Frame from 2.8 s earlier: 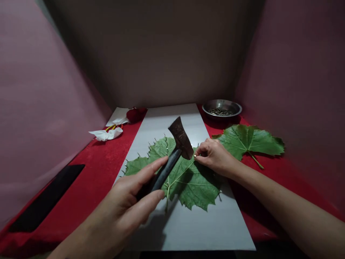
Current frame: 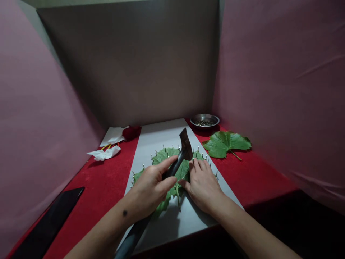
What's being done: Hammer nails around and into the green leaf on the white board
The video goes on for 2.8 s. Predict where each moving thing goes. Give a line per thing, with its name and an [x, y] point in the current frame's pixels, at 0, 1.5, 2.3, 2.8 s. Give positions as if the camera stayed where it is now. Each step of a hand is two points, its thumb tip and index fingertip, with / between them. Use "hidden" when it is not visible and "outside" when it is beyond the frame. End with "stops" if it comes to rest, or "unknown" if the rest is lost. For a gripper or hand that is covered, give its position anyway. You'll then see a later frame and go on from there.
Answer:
hammer with dark handle: [168, 175] [176, 173] [177, 178] [179, 174]
left hand: [177, 178]/[180, 157] [185, 172]/[189, 153] [188, 173]/[190, 155] [188, 172]/[191, 153]

